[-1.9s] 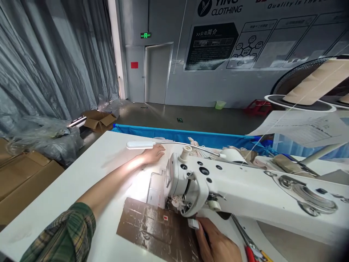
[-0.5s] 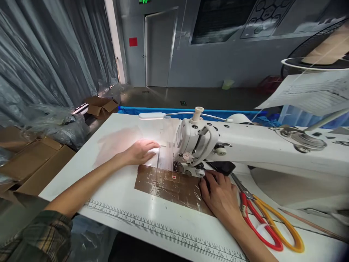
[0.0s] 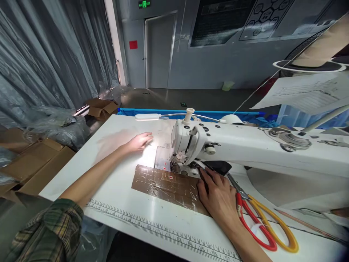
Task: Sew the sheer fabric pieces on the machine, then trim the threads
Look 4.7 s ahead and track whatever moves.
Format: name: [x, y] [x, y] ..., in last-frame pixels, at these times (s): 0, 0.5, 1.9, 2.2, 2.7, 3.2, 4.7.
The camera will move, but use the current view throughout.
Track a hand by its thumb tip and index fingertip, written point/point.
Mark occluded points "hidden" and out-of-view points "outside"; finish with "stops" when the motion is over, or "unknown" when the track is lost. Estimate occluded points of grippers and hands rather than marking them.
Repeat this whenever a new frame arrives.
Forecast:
sheer pale pink fabric piece: hidden [130, 145] [158, 208] [164, 226] [157, 180] [163, 183] [160, 175]
left hand: [144, 142]/[153, 139] [133, 145]/[133, 145] [160, 192]/[163, 195] [164, 201]/[170, 205] [143, 161]/[148, 160] [155, 191]/[160, 179] unknown
right hand: [202, 178]/[199, 169] [199, 179]/[197, 172] [180, 186]/[172, 179] [171, 222]/[152, 207] [168, 188]/[170, 188] [188, 178]/[184, 177] [170, 180]/[167, 177]

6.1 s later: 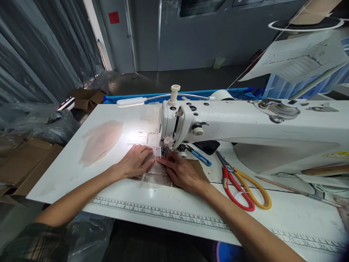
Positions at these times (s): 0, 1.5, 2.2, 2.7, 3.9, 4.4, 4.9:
left hand: [154, 162]/[155, 156] [155, 173]/[156, 172] [157, 181]/[155, 179] [155, 180]/[153, 181] [154, 183]/[152, 183] [152, 178]/[152, 180] [151, 178]/[151, 180]
right hand: [167, 167]/[157, 161] [167, 186]/[152, 179] [167, 169]/[157, 159] [168, 170]/[156, 162] [166, 168]/[158, 162] [167, 169]/[157, 160] [169, 172]/[157, 166]

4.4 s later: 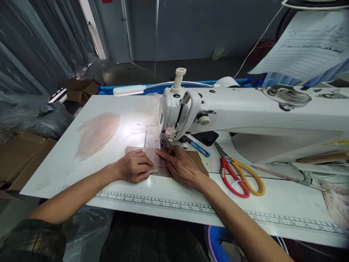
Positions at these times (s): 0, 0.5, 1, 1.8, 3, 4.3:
left hand: [152, 170]/[152, 172] [151, 170]/[151, 171] [154, 169]/[153, 169] [153, 174]/[153, 167] [154, 169]/[154, 153] [159, 154]/[159, 144]
right hand: [167, 161]/[156, 152] [169, 164]/[156, 158] [171, 161]/[159, 155] [168, 169]/[155, 164] [168, 168]/[155, 165] [169, 163]/[159, 156]

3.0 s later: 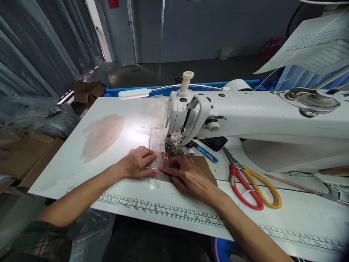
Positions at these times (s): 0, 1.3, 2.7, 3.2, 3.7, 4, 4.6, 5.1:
sheer pale pink fabric piece: [158, 162] [161, 159] [161, 148] [160, 145] [158, 144] [160, 151] [161, 154] [163, 157]
left hand: [158, 174]/[158, 157] [163, 158]/[163, 148] [161, 161]/[161, 160] [165, 158]/[162, 153] [158, 152]/[157, 147] [159, 165]/[160, 167] [160, 162]/[162, 163] [163, 165]/[162, 166]
right hand: [173, 173]/[160, 169] [174, 168]/[163, 161] [174, 169]/[163, 161] [173, 165]/[166, 154] [183, 158]/[178, 158] [181, 159]/[178, 158] [174, 171]/[163, 164] [175, 174]/[164, 170]

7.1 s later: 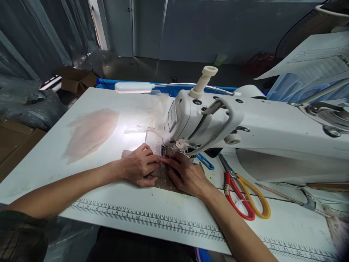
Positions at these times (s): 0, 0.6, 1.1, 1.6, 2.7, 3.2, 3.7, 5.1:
sheer pale pink fabric piece: [156, 153] [155, 147] [155, 142] [155, 139] [151, 123] [146, 119] [143, 106] [150, 107]
blue thread snips: [203, 161] [203, 161] [203, 161] [203, 161] hidden [156, 127] hidden [204, 159]
left hand: [156, 176]/[159, 168] [156, 170]/[158, 160] [157, 169]/[158, 156] [157, 168]/[160, 153] [150, 134]/[151, 136] [146, 126]/[157, 122] [132, 123]/[131, 124] [89, 131]/[92, 135]
right hand: [170, 168]/[161, 159] [170, 167]/[161, 158] [177, 161]/[172, 164] [176, 158]/[176, 157] unknown

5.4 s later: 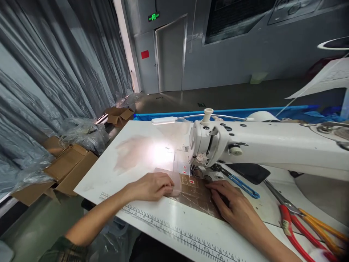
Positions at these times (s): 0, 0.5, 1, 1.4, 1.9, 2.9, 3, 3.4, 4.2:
sheer pale pink fabric piece: [168, 182] [166, 188] [180, 208] [177, 184] [182, 176] [185, 180] [184, 180] [184, 184] [182, 187]
left hand: [169, 187]/[169, 190] [164, 166]/[163, 168] [184, 195]/[179, 190] [169, 162]/[168, 167] unknown
right hand: [212, 189]/[205, 189] [184, 218]/[175, 204] [181, 210]/[174, 201] [193, 191]/[193, 196] [195, 181]/[196, 186] [195, 188]/[197, 187] [196, 188]/[196, 189] [195, 197]/[187, 191] [199, 189]/[188, 182]

